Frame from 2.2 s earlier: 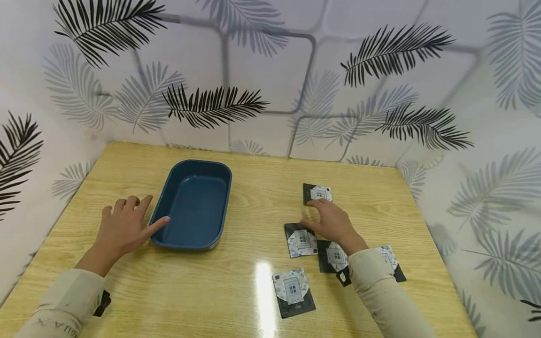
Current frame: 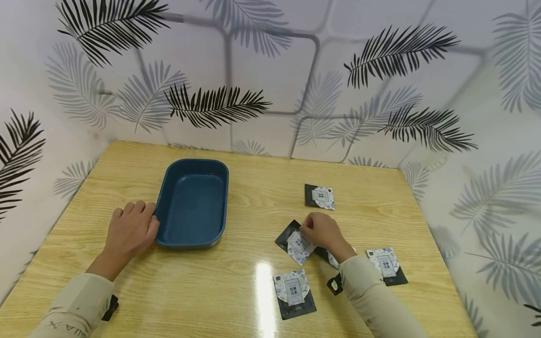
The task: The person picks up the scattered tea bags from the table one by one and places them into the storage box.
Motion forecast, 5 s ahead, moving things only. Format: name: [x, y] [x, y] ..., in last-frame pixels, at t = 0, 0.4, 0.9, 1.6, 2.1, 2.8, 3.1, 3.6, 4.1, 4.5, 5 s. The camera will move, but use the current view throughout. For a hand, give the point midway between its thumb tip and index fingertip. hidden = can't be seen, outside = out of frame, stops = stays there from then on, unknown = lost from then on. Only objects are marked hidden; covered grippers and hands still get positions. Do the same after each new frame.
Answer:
black and white tea bag: [295, 242] [295, 232] [292, 224] [279, 213] [271, 211] [255, 210] [250, 209] [226, 206] [209, 208] [202, 215] [201, 225]
right hand: [302, 225] [303, 216] [300, 209] [291, 197] [284, 195] [269, 194] [262, 192] [241, 188] [223, 189] [215, 194] [212, 204]

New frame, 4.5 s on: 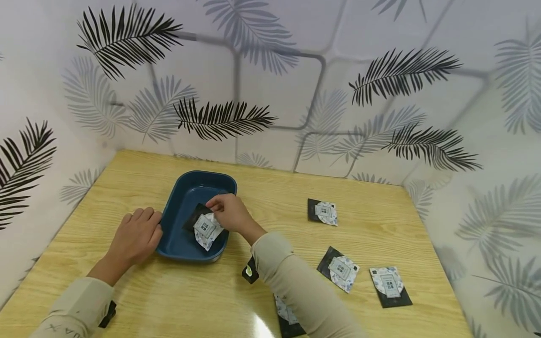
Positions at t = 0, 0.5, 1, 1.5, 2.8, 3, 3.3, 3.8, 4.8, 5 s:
black and white tea bag: [204, 226] [202, 237] [200, 240] stops
right hand: [218, 206] [214, 216] [210, 216] [219, 204] [325, 219] [330, 230] [332, 241] [336, 247] [333, 251] [333, 252]

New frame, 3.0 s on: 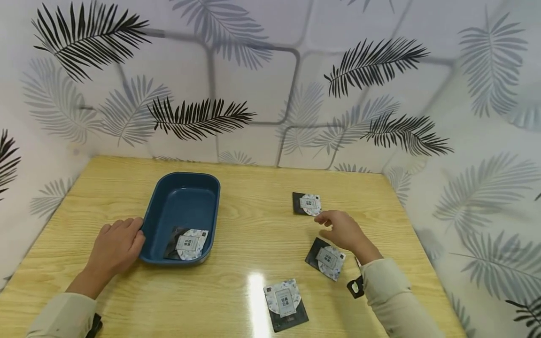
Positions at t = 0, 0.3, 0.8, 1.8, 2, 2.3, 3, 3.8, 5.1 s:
black and white tea bag: [325, 259] [325, 259] [325, 259] [324, 259] [325, 259] [324, 259] [307, 242] [299, 234] [288, 225]
left hand: [152, 227] [151, 227] [152, 227] [151, 227] [151, 228] [151, 228] [151, 229] [151, 228] [151, 238]
right hand: [315, 221] [319, 232] [322, 237] [320, 241] [320, 242] [320, 241] [315, 229] [309, 220] [297, 207]

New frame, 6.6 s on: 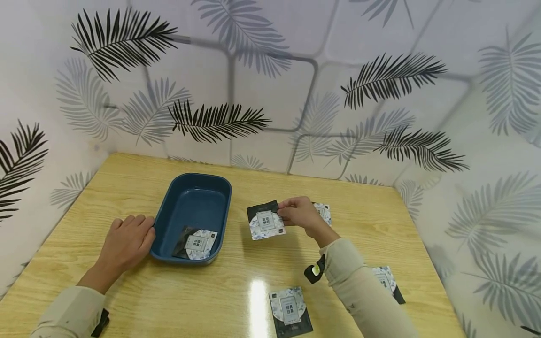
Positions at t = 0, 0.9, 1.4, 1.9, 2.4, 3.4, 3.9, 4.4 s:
black and white tea bag: [265, 220] [253, 215] [250, 214] [243, 215] [230, 215] [207, 218] [207, 220] [202, 220]
right hand: [279, 207] [268, 203] [265, 202] [258, 201] [246, 200] [225, 202] [223, 203] [216, 199]

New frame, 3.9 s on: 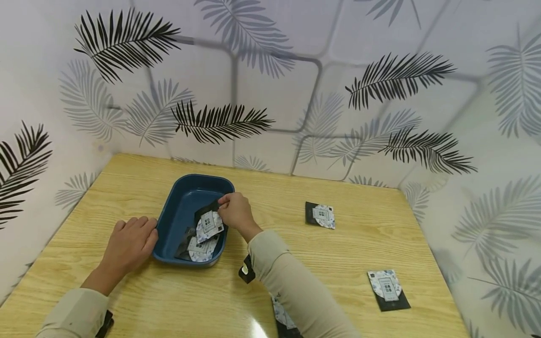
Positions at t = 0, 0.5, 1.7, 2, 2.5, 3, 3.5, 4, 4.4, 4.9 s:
right hand: [225, 204] [218, 200] [276, 208] [287, 216] [288, 233] [288, 253] [285, 269] [282, 282] stops

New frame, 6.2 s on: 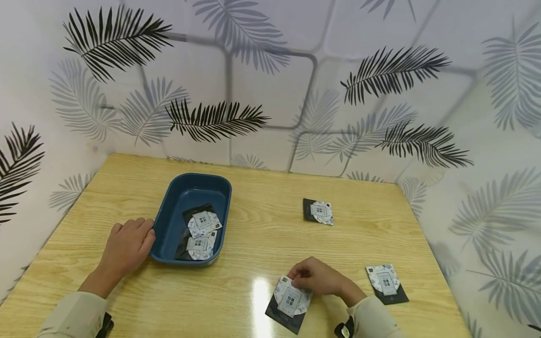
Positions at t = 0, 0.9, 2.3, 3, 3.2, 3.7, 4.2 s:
black and white tea bag: [288, 304] [290, 284] [277, 258] [275, 253] [274, 250] [268, 244] [260, 237]
right hand: [291, 273] [296, 261] [289, 240] [288, 236] [288, 234] [284, 230] [276, 225]

